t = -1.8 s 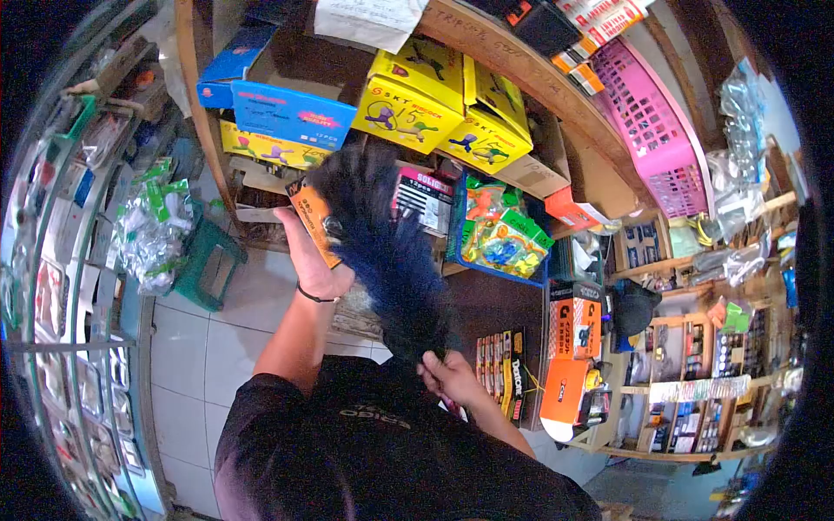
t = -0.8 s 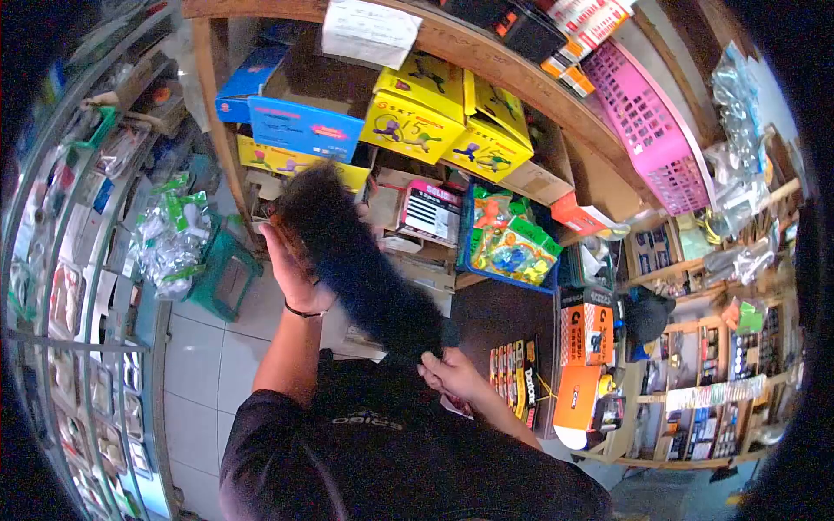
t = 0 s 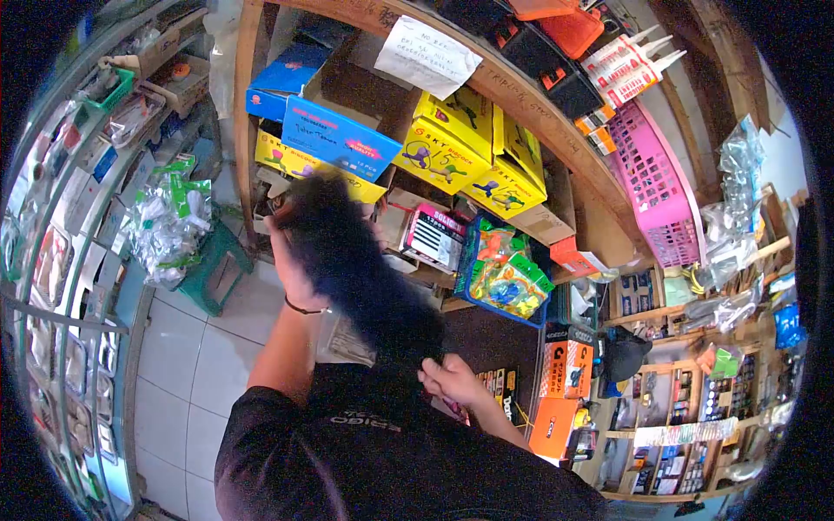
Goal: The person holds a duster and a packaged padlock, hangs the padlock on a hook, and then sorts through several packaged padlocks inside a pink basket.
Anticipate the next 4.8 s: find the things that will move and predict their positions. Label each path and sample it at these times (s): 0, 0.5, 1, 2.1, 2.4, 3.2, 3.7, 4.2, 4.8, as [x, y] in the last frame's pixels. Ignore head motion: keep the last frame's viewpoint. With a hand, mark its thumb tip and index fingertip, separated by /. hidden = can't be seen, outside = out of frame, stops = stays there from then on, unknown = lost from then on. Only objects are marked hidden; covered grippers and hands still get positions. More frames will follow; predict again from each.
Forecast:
black and blue feather duster: [365, 287] [372, 293] [362, 319] [400, 304] [424, 298] [389, 316] [390, 306] [451, 256] [493, 238]
padlock in orange card package: [329, 225] [350, 215] [350, 234] [372, 235] [378, 236] [396, 245] [424, 230] [462, 211] [535, 197]
left hand: [280, 205]/[340, 173] [325, 204]/[384, 185] [332, 221]/[378, 204] [366, 223]/[410, 209] [351, 207]/[399, 196] [379, 226]/[424, 224] [373, 222]/[421, 215] [458, 179]/[482, 168] [537, 163]/[564, 165]
right hand: [421, 361]/[422, 384] [434, 368]/[436, 385] [426, 388]/[429, 405] [437, 383]/[429, 403] [439, 377]/[430, 398] [441, 382]/[442, 404] [436, 387]/[433, 402] [472, 342]/[465, 360] [491, 334]/[483, 356]

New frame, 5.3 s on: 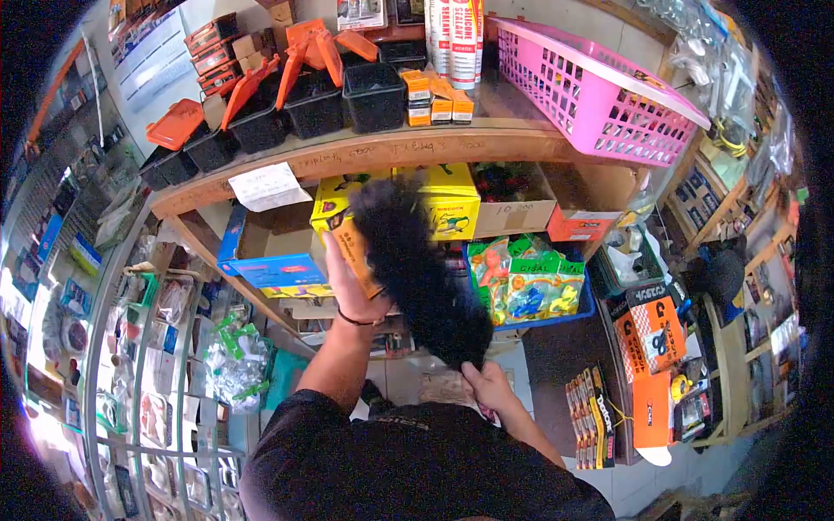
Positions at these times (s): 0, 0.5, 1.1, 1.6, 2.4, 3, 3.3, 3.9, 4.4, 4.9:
black and blue feather duster: [424, 280] [399, 308] [438, 299] [413, 308] [402, 320] [414, 315] [428, 308] [407, 316] [427, 306] [412, 315]
padlock in orange card package: [360, 251] [374, 234] [372, 266] [356, 264] [355, 274] [355, 281] [360, 281] [351, 281] [358, 279] [349, 285]
left hand: [326, 228]/[367, 196] [344, 226]/[400, 200] [344, 239]/[386, 213] [332, 252]/[397, 222] [337, 257]/[396, 224] [332, 258]/[369, 224] [329, 256]/[366, 227] [333, 261]/[380, 227] [326, 258]/[371, 223] [321, 262]/[376, 228]
right hand: [461, 366]/[465, 387] [460, 382]/[464, 402] [467, 392]/[467, 411] [465, 398]/[465, 414] [464, 400]/[468, 416] [466, 397]/[469, 416] [471, 397]/[472, 412] [460, 399]/[467, 418] [464, 396]/[472, 415] [465, 401]/[478, 421]

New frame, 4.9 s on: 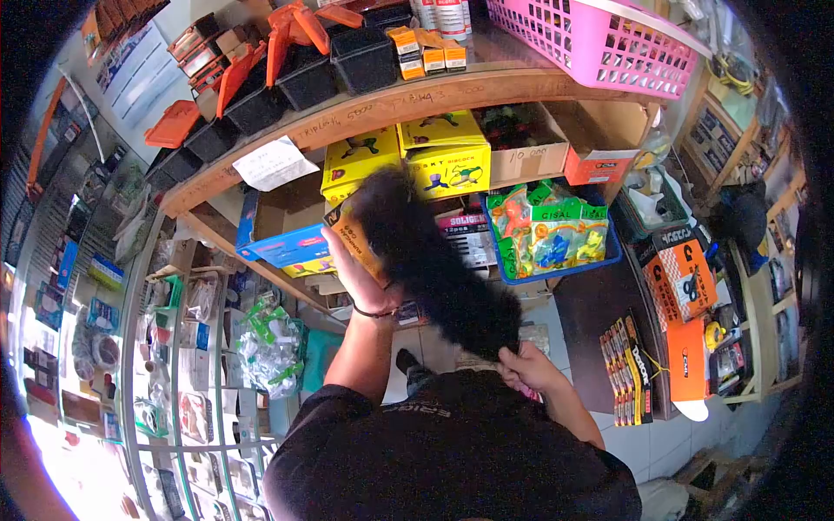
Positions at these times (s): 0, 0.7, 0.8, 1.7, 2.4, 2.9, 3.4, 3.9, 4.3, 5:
black and blue feather duster: [434, 271] [419, 300] [452, 268] [437, 285] [455, 278] [530, 270] [483, 290] [382, 292] [336, 325] [333, 322]
padlock in orange card package: [361, 242] [378, 225] [371, 245] hidden [380, 263] [419, 253] [408, 252] [276, 281] [233, 311] hidden
left hand: [329, 223]/[382, 181] [343, 228]/[405, 197] [331, 229]/[374, 193] [336, 238]/[382, 197] [347, 239]/[390, 202] [396, 240]/[418, 237] [388, 228]/[429, 204] [251, 273]/[278, 239] [225, 315]/[240, 284] [233, 311]/[252, 278]
right hand: [497, 356]/[512, 377] [495, 367]/[508, 387] [504, 354]/[510, 379] [502, 366]/[505, 384] [511, 360]/[520, 382] [551, 376]/[544, 394] [514, 386]/[511, 408] [432, 377]/[434, 400] [394, 393]/[404, 415] [391, 390]/[399, 409]

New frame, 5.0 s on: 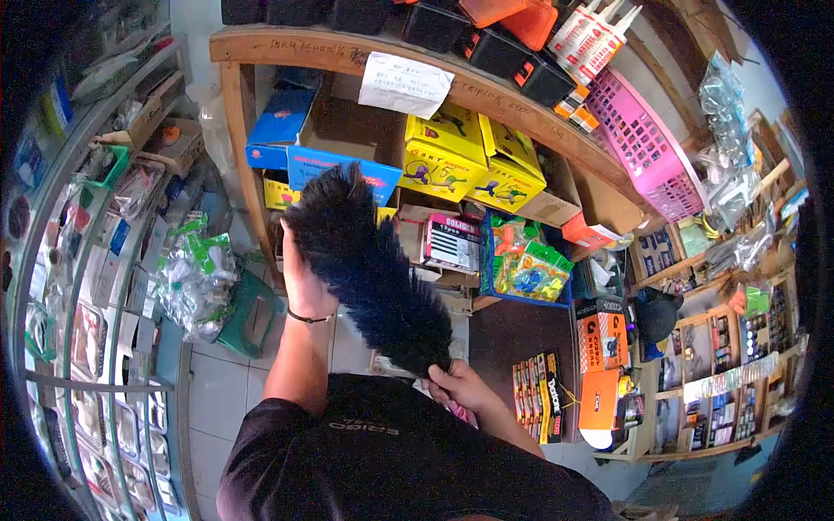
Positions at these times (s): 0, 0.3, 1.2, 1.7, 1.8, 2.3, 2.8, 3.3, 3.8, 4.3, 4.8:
black and blue feather duster: [371, 277] [367, 271] [365, 259] [350, 288] [344, 294] [349, 305] [375, 303] [445, 248] [515, 206] [534, 206] [498, 208]
padlock in orange card package: hidden hidden hidden [334, 224] [329, 228] [337, 236] [379, 231] [490, 198] [582, 176] [610, 178] [598, 174]
left hand: [284, 220]/[332, 189] [278, 213]/[328, 182] [293, 192]/[333, 165] [286, 232]/[326, 191] [280, 227]/[322, 197] [292, 230]/[349, 205] [338, 217]/[384, 196] [435, 184]/[453, 164] [587, 147]/[583, 139] [614, 149]/[618, 148] [619, 155]/[610, 146]
right hand: [432, 366]/[427, 387] [426, 359]/[423, 380] [433, 339]/[433, 366] [416, 367]/[431, 390] [418, 363]/[426, 391] [415, 377]/[411, 396] [443, 364]/[440, 384] [493, 316]/[488, 336] [546, 286]/[531, 293] [553, 292]/[540, 301] [537, 297]/[526, 304]

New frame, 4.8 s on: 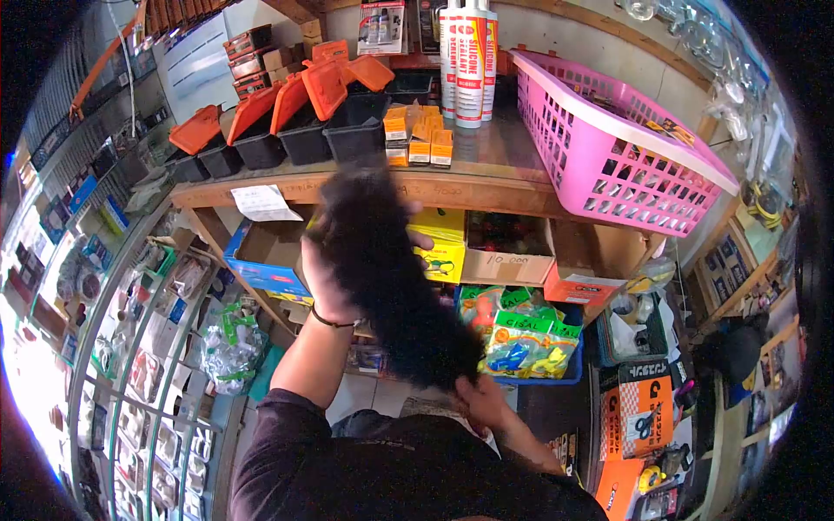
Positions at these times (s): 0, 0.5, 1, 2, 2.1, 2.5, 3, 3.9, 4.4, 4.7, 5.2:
black and blue feather duster: [395, 287] [382, 299] [405, 287] [381, 299] [344, 326] [355, 327] [364, 315] [356, 326] [385, 302] [373, 312] [397, 303]
padlock in orange card package: [385, 230] [375, 230] [339, 256] [302, 258] [313, 247] [327, 253] [326, 246] [321, 250] [307, 269] [300, 249] [323, 272]
left hand: [336, 204]/[392, 184] [354, 225]/[389, 206] [311, 230]/[347, 209] [278, 242]/[308, 221] [295, 244]/[338, 235] [324, 253]/[359, 241] [289, 239]/[334, 218] [302, 248]/[341, 235] [284, 251]/[323, 222] [285, 255]/[326, 227] [297, 251]/[332, 229]
right hand: [450, 383]/[452, 390] [440, 384]/[441, 404] [433, 385]/[435, 404] [412, 392]/[414, 404] [402, 399]/[406, 412] [417, 404]/[428, 423] [414, 396]/[420, 414] [412, 404]/[421, 416] [417, 390]/[423, 403] [413, 402]/[416, 412] [424, 394]/[427, 417]

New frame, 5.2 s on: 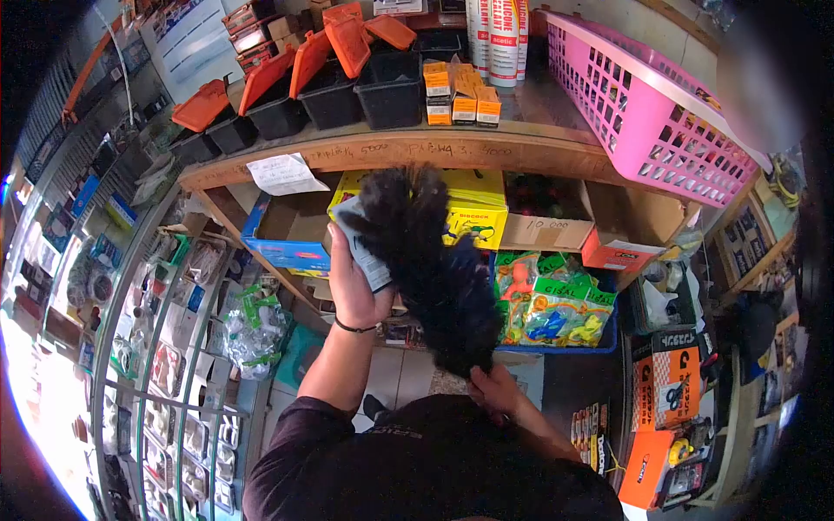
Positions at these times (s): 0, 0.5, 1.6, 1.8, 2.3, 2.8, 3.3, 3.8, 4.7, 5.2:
black and blue feather duster: [437, 274] [410, 290] [364, 257] [323, 274] [295, 285] [315, 261] [330, 245] [320, 247] [298, 295] [304, 269]
padlock in orange card package: [365, 245] [350, 224] [274, 221] [263, 220] [237, 219] [226, 236] [240, 234] [235, 241] [229, 242] hidden
left hand: [334, 224]/[372, 196] [333, 224]/[384, 195] [248, 204]/[280, 182] [250, 207]/[283, 192] [218, 217]/[249, 199] [213, 217]/[239, 193] [219, 220]/[243, 196] [215, 234]/[240, 208] [222, 241]/[233, 223] [231, 241]/[253, 220]
right hand: [470, 370]/[472, 393] [467, 372]/[474, 389] [381, 346]/[386, 378] [348, 354]/[358, 383] [319, 352]/[329, 379] [316, 343]/[326, 370] [336, 332]/[344, 361] [325, 326]/[332, 355] [314, 343]/[332, 368] [317, 333]/[329, 361]

